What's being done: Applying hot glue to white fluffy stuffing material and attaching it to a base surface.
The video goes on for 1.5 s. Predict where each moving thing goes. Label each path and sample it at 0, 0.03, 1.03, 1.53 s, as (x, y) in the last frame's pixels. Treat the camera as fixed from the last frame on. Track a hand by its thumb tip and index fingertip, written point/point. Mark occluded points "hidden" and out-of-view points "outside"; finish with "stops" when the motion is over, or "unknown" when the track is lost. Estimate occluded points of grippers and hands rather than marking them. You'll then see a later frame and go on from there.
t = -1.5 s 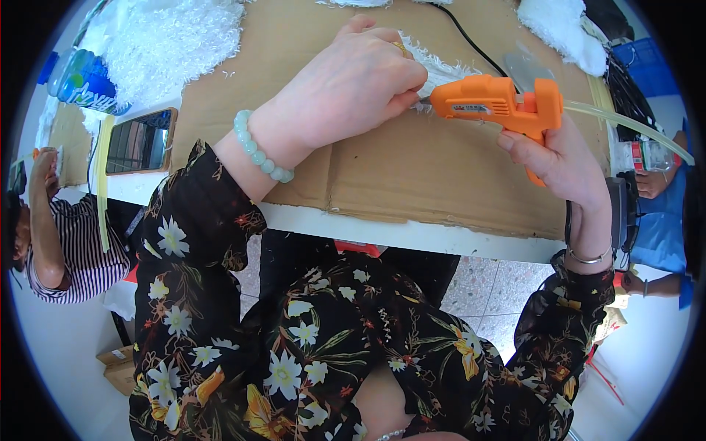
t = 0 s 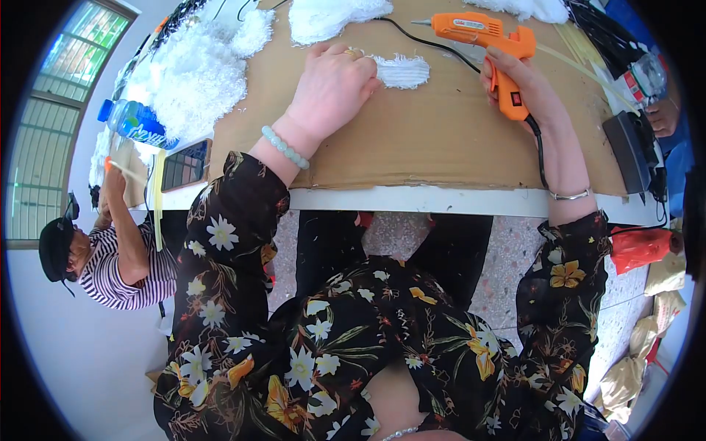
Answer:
orange hot glue gun: (489, 36) (487, 37) (484, 40) (504, 43)
left hand: (374, 79)/(363, 78) (374, 78)/(363, 76) (371, 72)/(372, 53) (382, 43)/(390, 33)
right hand: (492, 45)/(491, 67) (490, 46)/(490, 67) (484, 51)/(481, 67) (509, 54)/(506, 74)

